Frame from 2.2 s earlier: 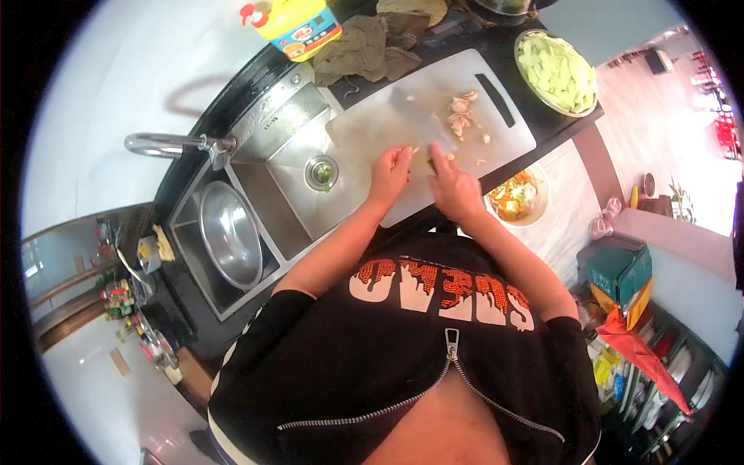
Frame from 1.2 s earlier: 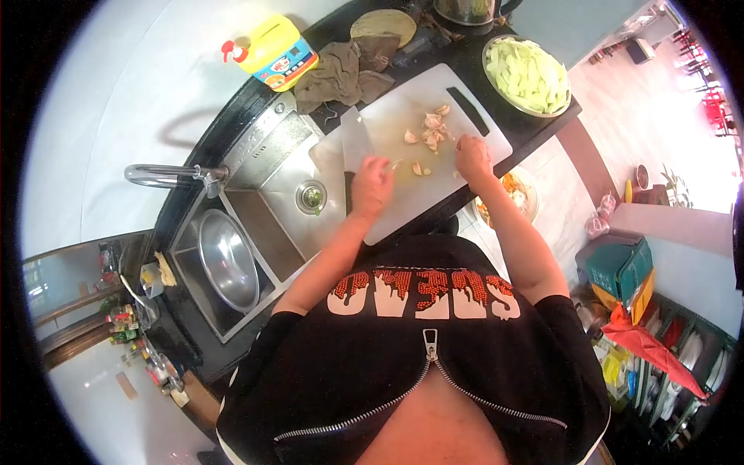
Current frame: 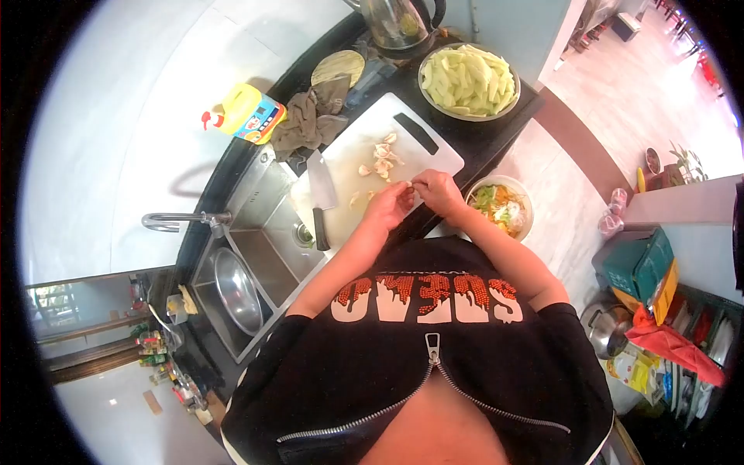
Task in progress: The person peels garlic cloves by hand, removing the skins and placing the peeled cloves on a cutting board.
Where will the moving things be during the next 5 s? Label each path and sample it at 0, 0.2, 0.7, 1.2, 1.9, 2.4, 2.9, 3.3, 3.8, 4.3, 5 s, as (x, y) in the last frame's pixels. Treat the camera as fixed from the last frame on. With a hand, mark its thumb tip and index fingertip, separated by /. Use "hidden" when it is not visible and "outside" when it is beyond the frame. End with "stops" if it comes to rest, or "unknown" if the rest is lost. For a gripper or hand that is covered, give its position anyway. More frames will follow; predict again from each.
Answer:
garlic clove: (412, 185) (410, 184) (405, 185) (398, 189) (393, 187) (394, 186) (390, 183) stops
left hand: (403, 182)/(405, 183) (403, 182)/(406, 183) (398, 183)/(403, 183) (391, 190)/(394, 188) (390, 185)/(394, 187) (389, 184)/(392, 183) (387, 186)/(389, 183) (387, 184)/(393, 183) (381, 180)/(387, 179) (385, 182)/(389, 181) (386, 184)/(390, 183)
right hand: (416, 184)/(416, 181) (418, 185)/(417, 182) (409, 185)/(408, 188) (405, 188)/(408, 186) (398, 189)/(400, 188) (399, 187)/(399, 187) (396, 182)/(399, 182) (392, 184)/(392, 183) (392, 184)/(396, 178) (391, 187)/(393, 187) (390, 187)/(391, 190)

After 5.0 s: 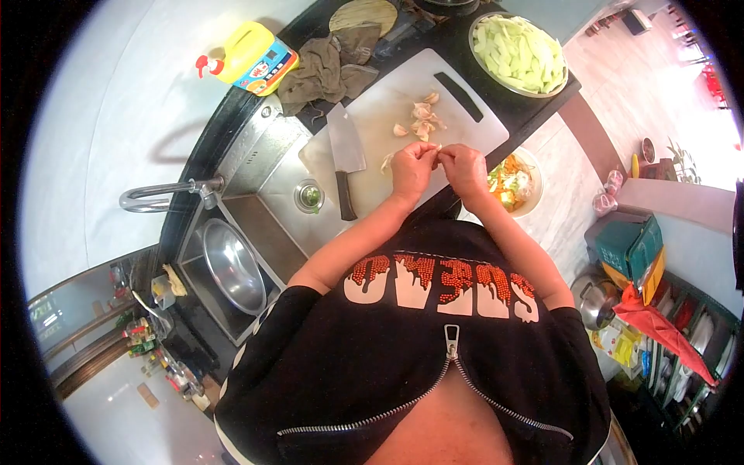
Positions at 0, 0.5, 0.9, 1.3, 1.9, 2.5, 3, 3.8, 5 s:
right hand: (443, 154)/(441, 157) (445, 156)/(442, 157) (448, 147)/(445, 151) (443, 152)/(442, 155) (445, 151)/(441, 153) (444, 155)/(442, 155) (442, 153)/(441, 156) (459, 157)/(462, 154) (443, 153)/(443, 152)

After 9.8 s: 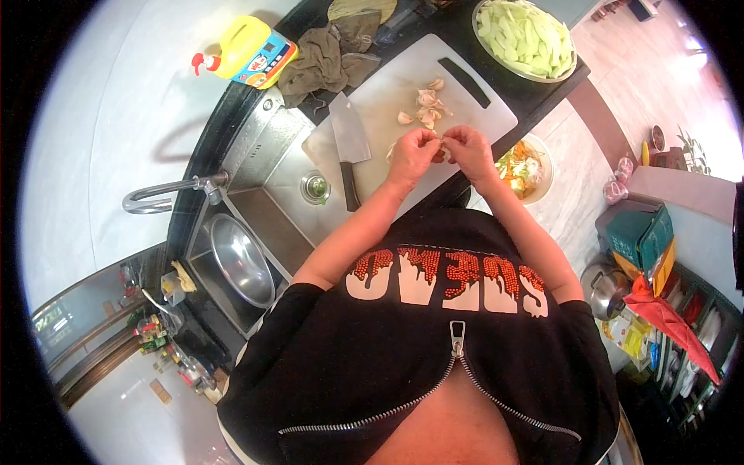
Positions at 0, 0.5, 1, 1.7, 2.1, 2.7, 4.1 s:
garlic clove: (442, 141) (443, 143) (425, 148) (416, 147) (416, 147) hidden hidden
left hand: (439, 139)/(439, 140) (439, 139)/(439, 138) (422, 143)/(422, 138) (397, 141)/(394, 136) (415, 151)/(407, 146) (423, 143)/(425, 142) (423, 139)/(426, 135)
right hand: (445, 138)/(445, 139) (446, 138)/(445, 142) (501, 148)/(502, 150) (537, 180)/(536, 170) (536, 160)/(538, 162) (444, 144)/(439, 132) (439, 141)/(432, 141)

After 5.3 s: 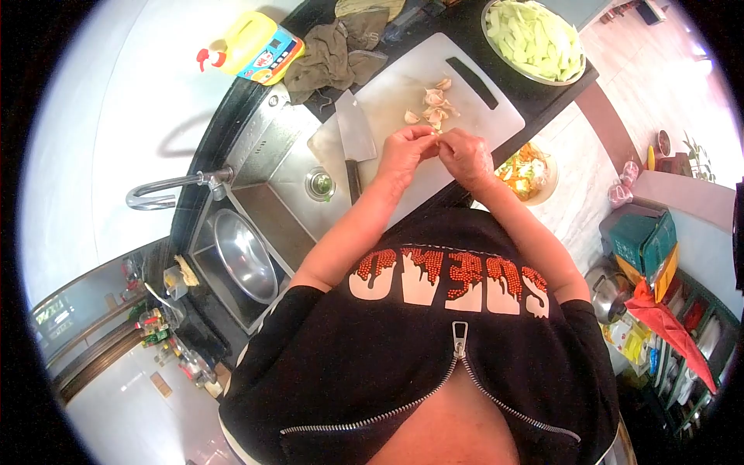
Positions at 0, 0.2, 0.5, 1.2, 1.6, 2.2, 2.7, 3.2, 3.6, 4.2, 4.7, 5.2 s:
garlic clove: (437, 135) (437, 136) (440, 138) (437, 138) (439, 141) (439, 142) (419, 129) (423, 138) (425, 135) (439, 141) stops
left hand: (433, 136)/(434, 131) (434, 134)/(436, 128) (436, 136)/(438, 129) (435, 136)/(435, 132) (435, 138)/(435, 134) (433, 141)/(439, 135) (410, 129)/(413, 124) (414, 137)/(417, 130) (416, 136)/(420, 130) (430, 143)/(432, 136) (436, 147)/(436, 143) (441, 146)/(440, 144)
right hand: (443, 143)/(442, 141) (449, 139)/(447, 136) (457, 135)/(454, 134) (443, 146)/(442, 145) (446, 145)/(444, 146) (450, 146)/(447, 146) (474, 143)/(472, 143) (548, 173)/(550, 170) (554, 179)/(553, 179) (447, 147)/(446, 148) stops

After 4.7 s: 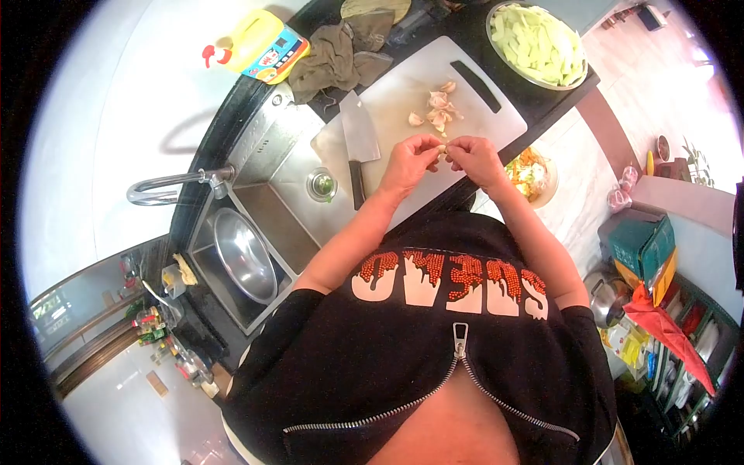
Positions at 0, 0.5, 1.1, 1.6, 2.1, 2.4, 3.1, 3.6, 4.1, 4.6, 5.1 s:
left hand: (440, 149)/(440, 145) (445, 148)/(444, 146) (430, 138)/(433, 136) (440, 152)/(441, 151) (437, 156)/(439, 152) (435, 148)/(437, 147) (430, 135)/(433, 131) (426, 135)/(430, 136) (429, 135)/(433, 139) (434, 140)/(439, 143) (436, 139)/(444, 141)

